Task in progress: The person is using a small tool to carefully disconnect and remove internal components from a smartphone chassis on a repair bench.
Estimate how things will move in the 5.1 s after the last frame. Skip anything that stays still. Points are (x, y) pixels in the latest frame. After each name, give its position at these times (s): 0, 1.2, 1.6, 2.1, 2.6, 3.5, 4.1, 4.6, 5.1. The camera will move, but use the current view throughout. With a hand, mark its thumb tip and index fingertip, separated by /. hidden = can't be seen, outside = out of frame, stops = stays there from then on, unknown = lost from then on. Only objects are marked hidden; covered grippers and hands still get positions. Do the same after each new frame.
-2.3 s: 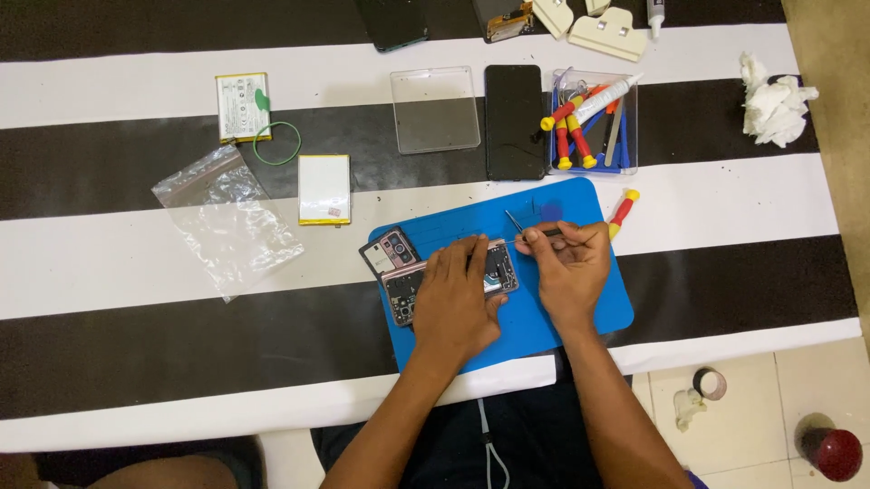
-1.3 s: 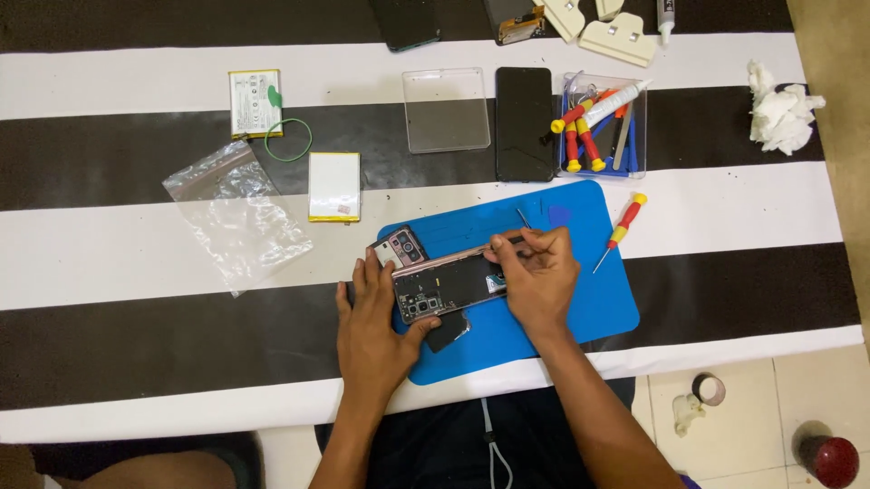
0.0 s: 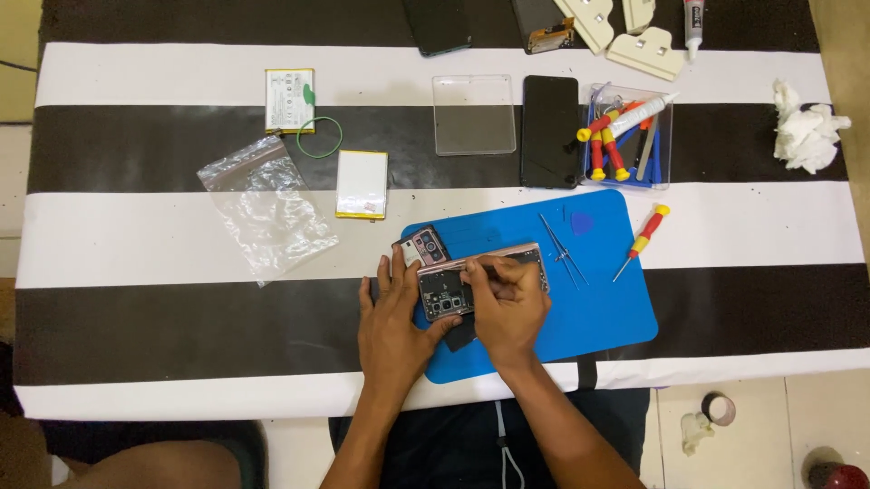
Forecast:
opened pink-edged smartphone chassis: (481, 283) (485, 282) (483, 281) (484, 282) (484, 282) (484, 281) (490, 278) (494, 226) (483, 271)
small black precision screwdriver: (492, 278) (469, 274) (466, 261) (477, 261) (483, 271) (470, 275) (565, 246) (558, 257) (577, 227)
left hand: (459, 320)/(414, 259) (456, 318)/(417, 258) (456, 319)/(417, 258) (458, 320)/(417, 259) (458, 318)/(417, 258) (456, 319)/(418, 258) (457, 319)/(437, 239) (465, 214)/(430, 176) (465, 229)/(462, 185)
right hand: (473, 261)/(492, 270) (448, 257)/(465, 262) (441, 252)/(463, 253) (463, 252)/(479, 255) (464, 258)/(481, 263) (443, 262)/(462, 268) (569, 239)/(586, 220) (562, 253)/(572, 233) (577, 224)/(594, 193)

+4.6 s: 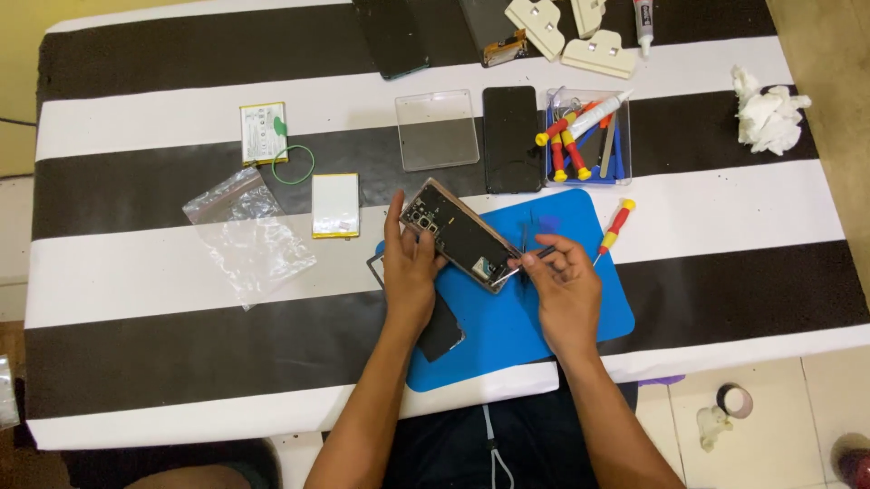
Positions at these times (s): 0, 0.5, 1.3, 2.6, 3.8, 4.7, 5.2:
opened pink-edged smartphone chassis: (459, 236) (455, 281) (460, 290) stops
small black precision screwdriver: (527, 262) (541, 232) (507, 202) (534, 240) (543, 254) stops
metal tweezers: (526, 247) (526, 247) (526, 247) (526, 247) (527, 231) (551, 225) (557, 215)
left hand: (428, 228)/(397, 194) (434, 241)/(428, 200) (471, 251)/(449, 204) (470, 254)/(453, 213) stops
right hand: (528, 258)/(538, 238) (540, 229)/(552, 197) (501, 197)/(508, 180) (525, 259)/(520, 249) (518, 224)/(518, 231) (542, 223)/(543, 219) (544, 243)/(558, 239)

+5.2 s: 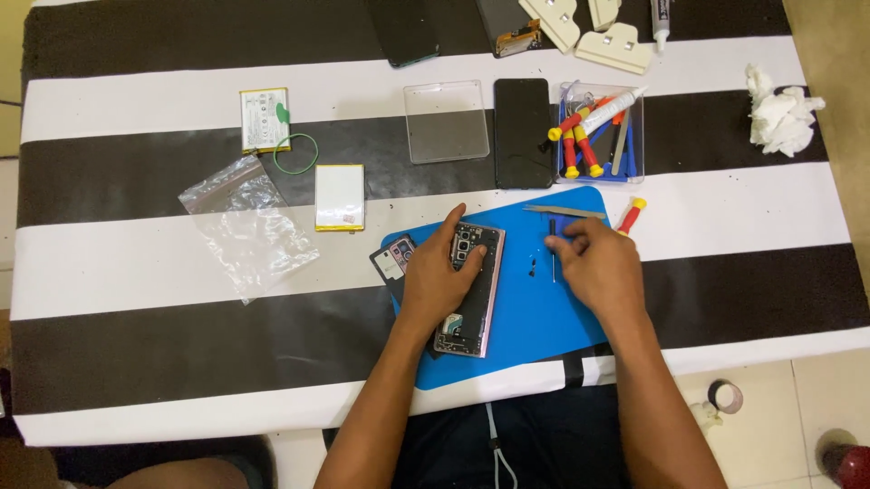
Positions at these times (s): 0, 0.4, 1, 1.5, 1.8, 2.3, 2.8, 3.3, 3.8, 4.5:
small black precision screwdriver: (553, 250) (555, 248) (552, 236) (588, 234) (575, 228) (561, 241) (536, 248) (550, 261) (548, 264) (537, 258)
left hand: (480, 251)/(462, 206) (481, 250)/(464, 206) (484, 244)/(467, 198) (484, 248)/(466, 200) (485, 245)/(466, 201) (488, 248)/(468, 202) (486, 251)/(475, 215) (485, 251)/(480, 226) (496, 239)/(503, 236) (484, 254)/(468, 212)
right hand: (553, 240)/(567, 236) (550, 237)/(565, 235) (544, 223)/(557, 231) (577, 227)/(581, 235) (582, 227)/(585, 222) (550, 236)/(561, 237) (527, 242)/(520, 240) (543, 254)/(539, 250) (539, 255)/(535, 253) (526, 246)/(521, 243)

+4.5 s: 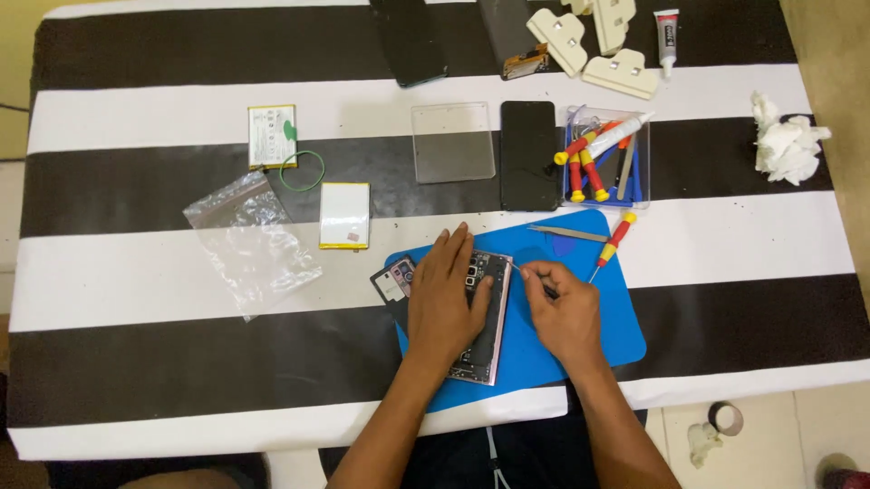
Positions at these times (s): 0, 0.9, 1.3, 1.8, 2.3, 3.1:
small black precision screwdriver: (541, 283) (540, 264) (527, 259) (514, 252) stops
left hand: (488, 278)/(472, 236) (488, 276)/(460, 237) (487, 277)/(464, 239) (487, 277)/(455, 239) (486, 276)/(459, 242) (488, 280)/(458, 247)
right hand: (530, 270)/(524, 267) (526, 250)/(521, 256) (511, 250)/(506, 254) (500, 245)/(492, 248) (488, 242)/(484, 243) (490, 247)/(482, 246)

